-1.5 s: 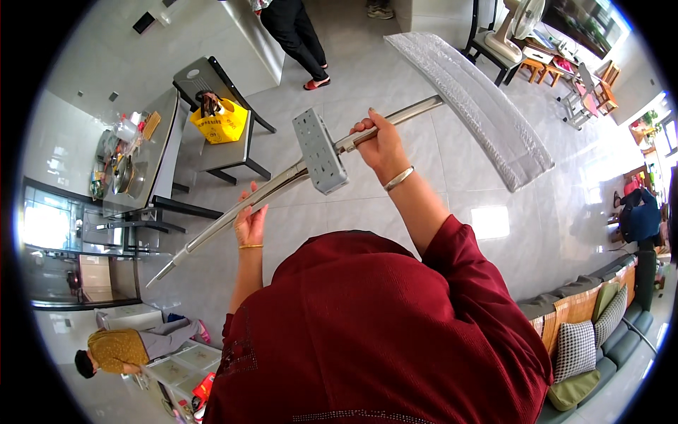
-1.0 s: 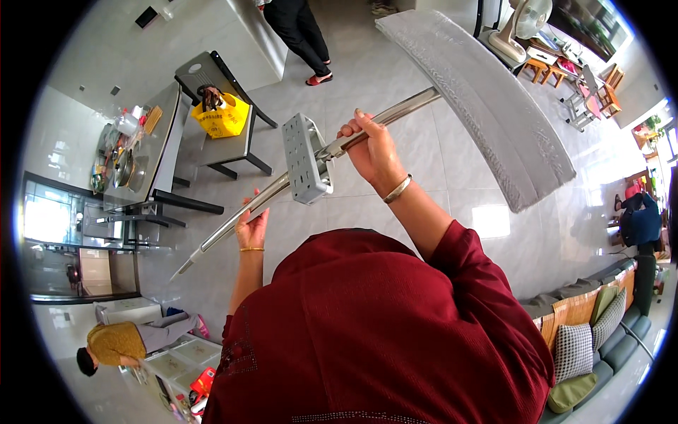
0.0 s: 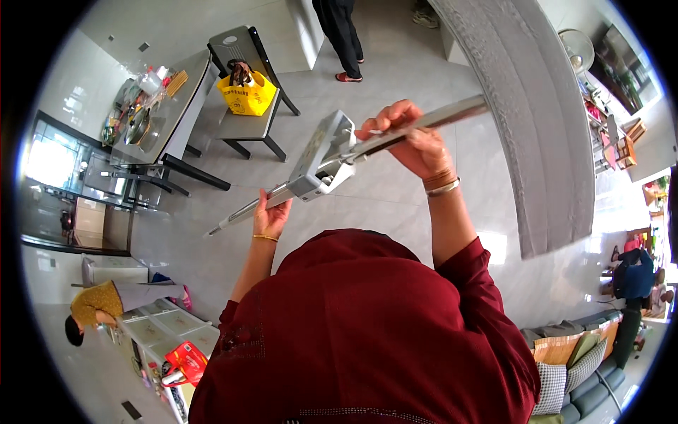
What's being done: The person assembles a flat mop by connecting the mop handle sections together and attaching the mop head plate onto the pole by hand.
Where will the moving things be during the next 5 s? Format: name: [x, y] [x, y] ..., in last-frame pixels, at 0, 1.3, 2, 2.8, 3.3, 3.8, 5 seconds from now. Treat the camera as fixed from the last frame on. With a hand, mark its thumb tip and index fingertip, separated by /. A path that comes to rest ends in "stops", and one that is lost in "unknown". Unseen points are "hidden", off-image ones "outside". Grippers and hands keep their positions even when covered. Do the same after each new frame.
flat mop with steel pole and grey head: [352, 155] [374, 154] [363, 156] [354, 166] [352, 175] [346, 164] [340, 167]
left hand: [260, 192]/[268, 191] [263, 193]/[267, 183] [290, 180]/[297, 180] [287, 183]/[291, 183] [275, 178]/[281, 170] [276, 174]/[284, 170] [270, 182]/[279, 184]
right hand: [415, 132]/[399, 115] [430, 113]/[423, 121] [416, 112]/[410, 121] [519, 131]/[482, 142] [518, 170]/[512, 178] [499, 174]/[480, 170] [496, 173]/[481, 167]

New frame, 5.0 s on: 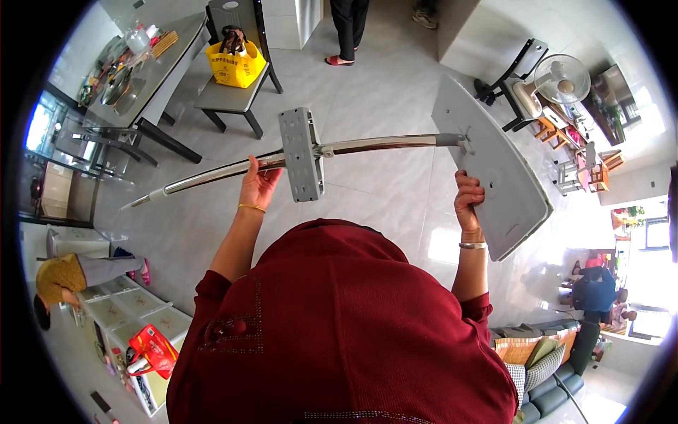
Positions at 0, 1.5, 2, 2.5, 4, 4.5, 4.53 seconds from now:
flat mop with steel pole and grey head: [326, 151] [334, 139] [328, 142] [342, 145] [339, 132] [320, 136] [320, 136]
left hand: [250, 157]/[259, 160] [252, 164]/[265, 168] [258, 167]/[270, 170] [261, 166]/[263, 158] [315, 98]/[311, 86] [364, 85]/[367, 90] [364, 84]/[367, 91]
right hand: [480, 178]/[466, 170] [475, 133]/[448, 105] [451, 95]/[430, 76] [452, 110]/[435, 111] [428, 14]/[393, 11] [389, 15]/[331, 11] [394, 12]/[332, 8]

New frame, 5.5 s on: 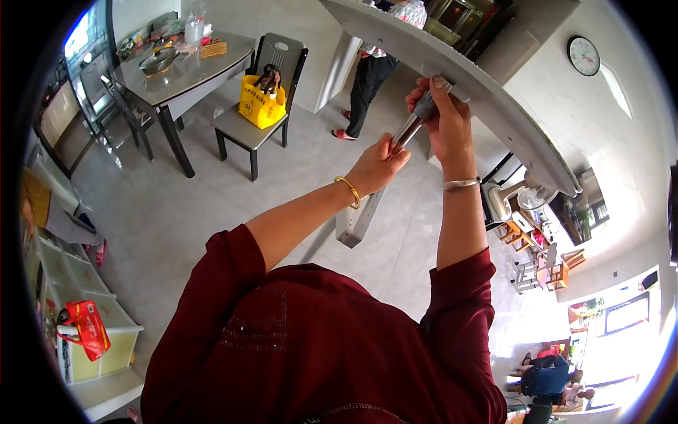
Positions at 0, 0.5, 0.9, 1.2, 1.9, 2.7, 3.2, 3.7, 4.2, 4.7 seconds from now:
flat mop with steel pole and grey head: [371, 180] [354, 182] [350, 181] [345, 182] [341, 183] [345, 180] [355, 179] [350, 179] [360, 179] [350, 186]
left hand: [406, 153]/[395, 154] [408, 136]/[383, 150] [402, 139]/[378, 150] [401, 141]/[377, 149] [396, 148]/[371, 154] [367, 135]/[364, 153] [360, 138]/[372, 158] [363, 141]/[372, 153] [395, 133]/[385, 134] [384, 153]/[371, 148]
right hand: [437, 77]/[425, 83] [409, 57]/[405, 80] [408, 61]/[404, 86] [421, 72]/[398, 79] [444, 99]/[384, 63] [427, 65]/[399, 71] [404, 85]/[399, 76] [393, 95]/[392, 77] [400, 107]/[402, 96] [422, 98]/[421, 93]

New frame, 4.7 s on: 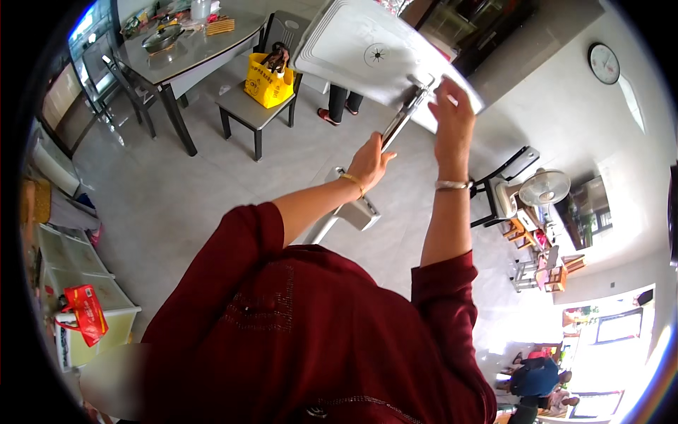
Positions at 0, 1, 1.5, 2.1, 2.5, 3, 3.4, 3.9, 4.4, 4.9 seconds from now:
flat mop with steel pole and grey head: [360, 180] [371, 183] [373, 188] [373, 184] [374, 187] [376, 189] [374, 185] [371, 181] stops
left hand: [399, 148]/[386, 141] [412, 161]/[398, 149] [416, 164]/[401, 152] [418, 157]/[400, 153] [420, 157]/[403, 154] [425, 160]/[405, 156] [425, 159]/[406, 154] [420, 151]/[401, 147] stops
right hand: [447, 94]/[446, 87] [441, 97]/[446, 105] [444, 101]/[446, 107] [452, 94]/[445, 97] [452, 101]/[476, 110] [457, 105]/[470, 110] [456, 100]/[456, 105] [441, 102]/[439, 106] [440, 104]/[437, 109] [441, 110]/[434, 108]

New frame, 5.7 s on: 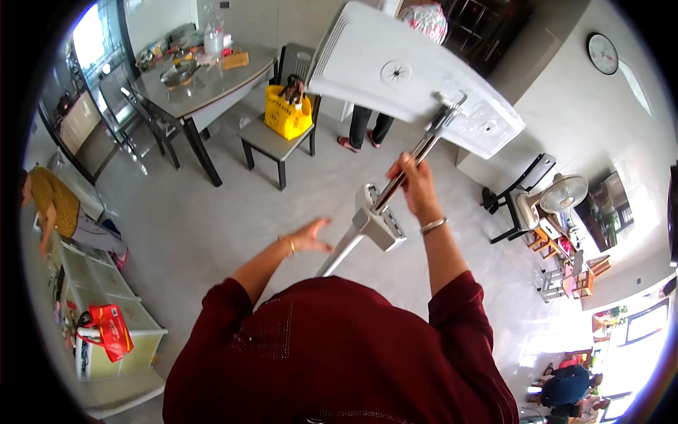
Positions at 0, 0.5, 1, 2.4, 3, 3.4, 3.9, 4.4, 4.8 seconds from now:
flat mop with steel pole and grey head: [381, 204] [404, 179] [470, 163] [383, 174] [363, 198] [356, 207] [347, 202] [333, 201] [286, 201]
left hand: [334, 249]/[334, 218] [330, 268]/[326, 249] [273, 294]/[266, 285] [262, 340]/[256, 346] [262, 331]/[257, 335] [261, 331]/[260, 334] [271, 340]/[270, 343] [260, 345]/[258, 350] [222, 331]/[227, 335]
right hand: [403, 158]/[400, 166] [455, 120]/[437, 130] [525, 113]/[510, 122] [407, 113]/[404, 138] [364, 152]/[369, 170] [364, 150]/[367, 156] [345, 136]/[350, 139] [319, 131]/[325, 136] [298, 116]/[305, 120]

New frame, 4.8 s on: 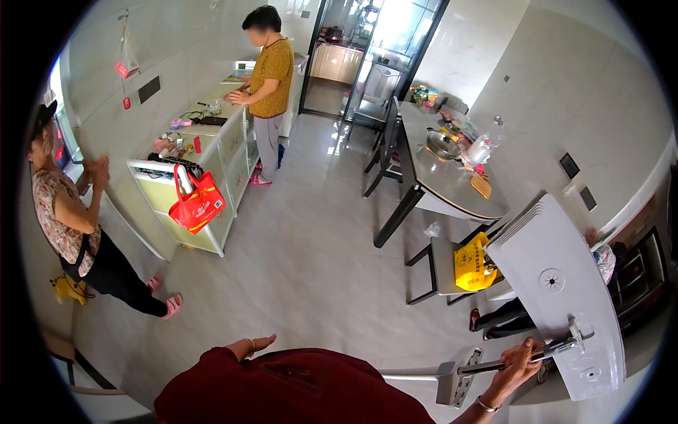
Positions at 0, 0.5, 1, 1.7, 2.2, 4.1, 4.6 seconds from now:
flat mop with steel pole and grey head: [466, 370] [462, 357] [461, 363] [460, 361] stops
left hand: [276, 340]/[270, 341] [284, 351]/[279, 351] [279, 352]/[274, 351] [269, 348]/[264, 347] [255, 328]/[253, 336] [266, 353]/[259, 353] [267, 355]/[261, 355]
right hand: [530, 337]/[527, 339] [525, 319]/[522, 327] [525, 328]/[520, 336] [525, 327]/[520, 335] [523, 322]/[517, 332] [522, 314]/[514, 319] [523, 317]/[517, 323]

